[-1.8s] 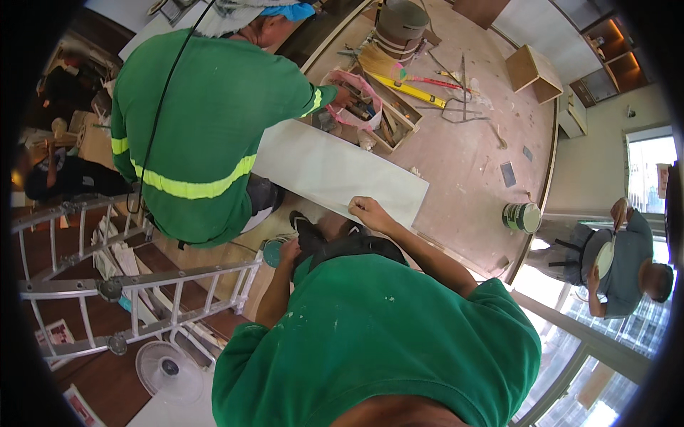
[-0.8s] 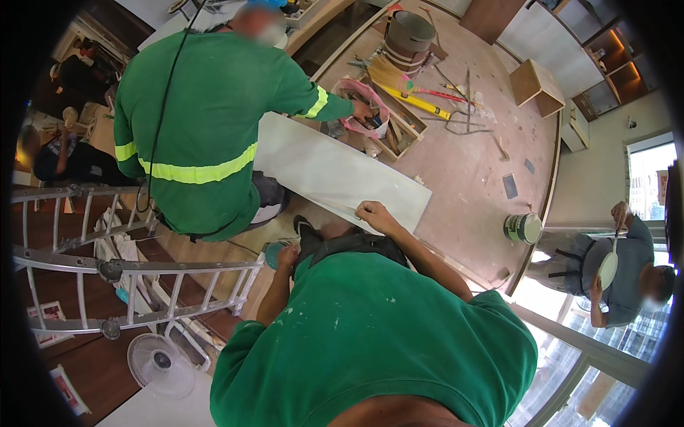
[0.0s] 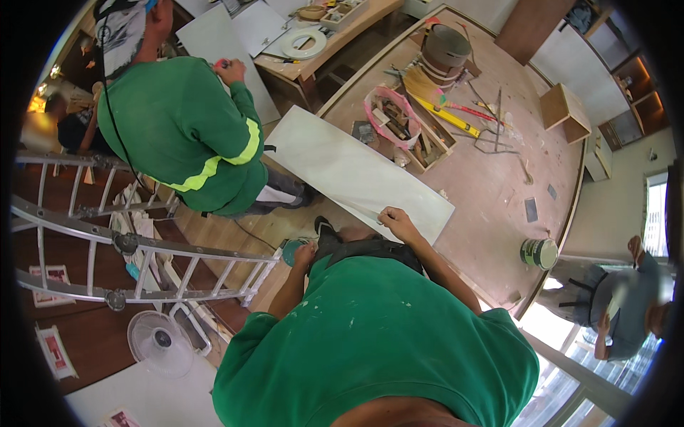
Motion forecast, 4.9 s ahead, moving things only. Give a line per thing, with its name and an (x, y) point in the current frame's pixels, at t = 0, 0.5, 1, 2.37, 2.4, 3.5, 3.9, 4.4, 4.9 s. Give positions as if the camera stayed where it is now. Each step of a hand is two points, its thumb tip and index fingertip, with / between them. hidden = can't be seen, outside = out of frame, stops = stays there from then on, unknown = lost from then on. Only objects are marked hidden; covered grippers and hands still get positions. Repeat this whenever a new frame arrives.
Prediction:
strip of masking tape: (366, 212) (345, 200) (326, 196) (297, 142) (295, 139) (292, 157) (289, 169) (284, 126) (289, 132)
left hand: (311, 240)/(313, 246) (313, 198)/(317, 204) (320, 187)/(326, 201) (236, 128)/(243, 127) (233, 122)/(240, 121) (294, 131)/(321, 142) (285, 144)/(303, 152) (260, 112)/(280, 111) (286, 117)/(298, 121)
right hand: (379, 217)/(380, 220) (355, 195)/(355, 202) (310, 169)/(310, 176) (364, 168)/(363, 175) (363, 167)/(363, 174) (274, 134)/(280, 139) (293, 180)/(289, 166) (289, 117)/(280, 123) (283, 124)/(283, 124)

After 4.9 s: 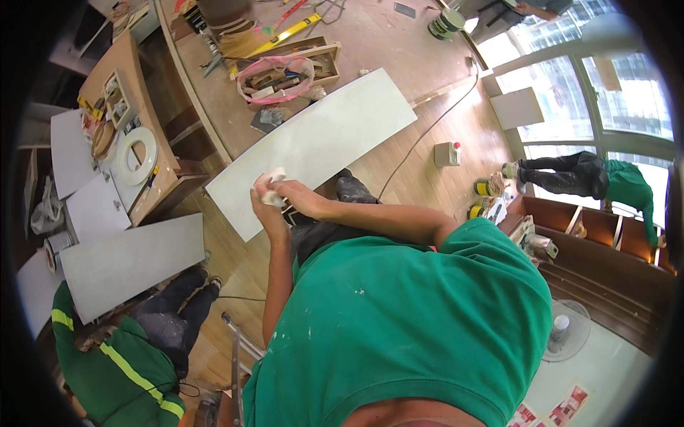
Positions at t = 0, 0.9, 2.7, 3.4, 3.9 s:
strip of masking tape: (275, 189) (321, 93) (376, 83) (364, 65) (364, 65)
left hand: (261, 185)/(263, 175) (300, 220)/(292, 227) (338, 295)/(339, 297) (329, 298)/(329, 299) (329, 302)/(329, 305)
right hand: (273, 190)/(265, 193) (325, 90)/(321, 102) (379, 87)/(380, 84) (337, 117)/(333, 119) (407, 81)/(414, 81)

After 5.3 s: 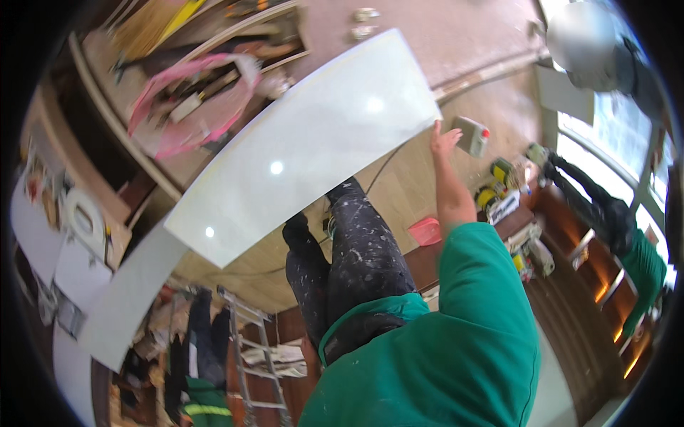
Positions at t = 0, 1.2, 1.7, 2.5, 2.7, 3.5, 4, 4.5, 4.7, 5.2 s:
left hand: (310, 333)/(311, 331) (291, 293)/(283, 289) (277, 285)/(276, 281) (205, 220)/(197, 217) stops
right hand: (434, 119)/(459, 128) (212, 232)/(199, 214) (199, 226)/(201, 218) (178, 212)/(177, 209) stops

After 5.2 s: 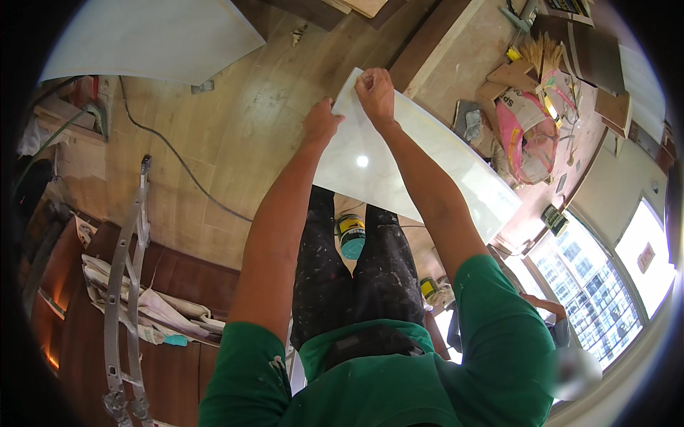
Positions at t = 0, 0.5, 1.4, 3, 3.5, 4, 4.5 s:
strip of masking tape: hidden hidden (410, 99) (553, 362) (528, 386) (548, 339) (535, 324)
left hand: (344, 118)/(332, 106) (344, 118)/(332, 107) (268, 245)/(259, 243) (431, 227)/(419, 209) (513, 372)/(526, 358) (566, 351)/(562, 345) (561, 311)/(559, 294)
right hand: (360, 81)/(365, 78) (354, 82)/(360, 77) (404, 103)/(407, 108) (555, 404)/(560, 401) (540, 416)/(540, 408) (536, 351)/(537, 342) (539, 336)/(539, 327)

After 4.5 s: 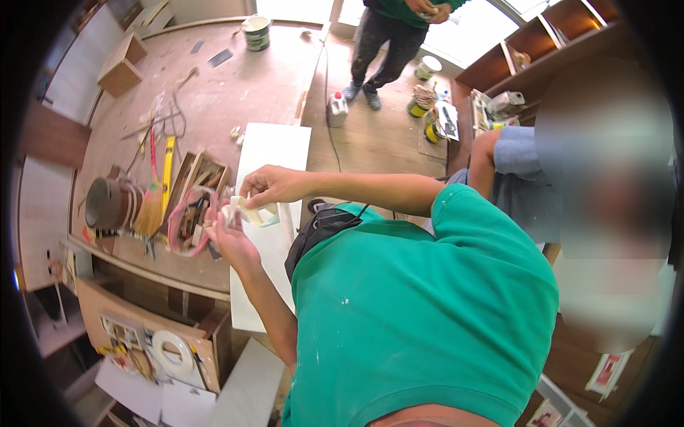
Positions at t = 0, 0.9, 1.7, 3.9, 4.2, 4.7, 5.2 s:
strip of masking tape: (248, 210) (278, 132) (343, 85) hidden hidden hidden hidden
left hand: (210, 214)/(211, 202) (251, 137)/(267, 127) (323, 75)/(340, 73) (390, 163)/(389, 157) (401, 159)/(402, 154) (429, 146)/(422, 142) (431, 127)/(424, 128)
right hand: (247, 207)/(246, 203) (297, 138)/(291, 126) (348, 90)/(337, 74) (201, 83)/(202, 83) (251, 127)/(250, 128) (273, 178)/(267, 177) (305, 216)/(299, 217)

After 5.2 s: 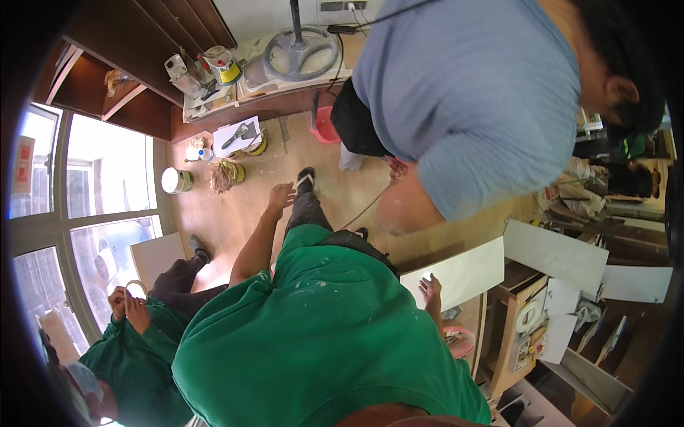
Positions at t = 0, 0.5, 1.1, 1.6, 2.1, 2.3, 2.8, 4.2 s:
left hand: (293, 183)/(293, 186) (261, 147)/(262, 151) (235, 167)/(239, 171) (233, 172)/(236, 180) (235, 132)/(238, 138) (231, 121)/(234, 128) (263, 126)/(265, 131) (308, 142)/(298, 157)
right hand: (432, 273)/(429, 274) (367, 218)/(365, 222) (307, 114)/(307, 116) (364, 78)/(358, 85) (368, 86)/(370, 93) (369, 74)/(371, 80) (315, 105)/(320, 103) (336, 40)/(338, 34)

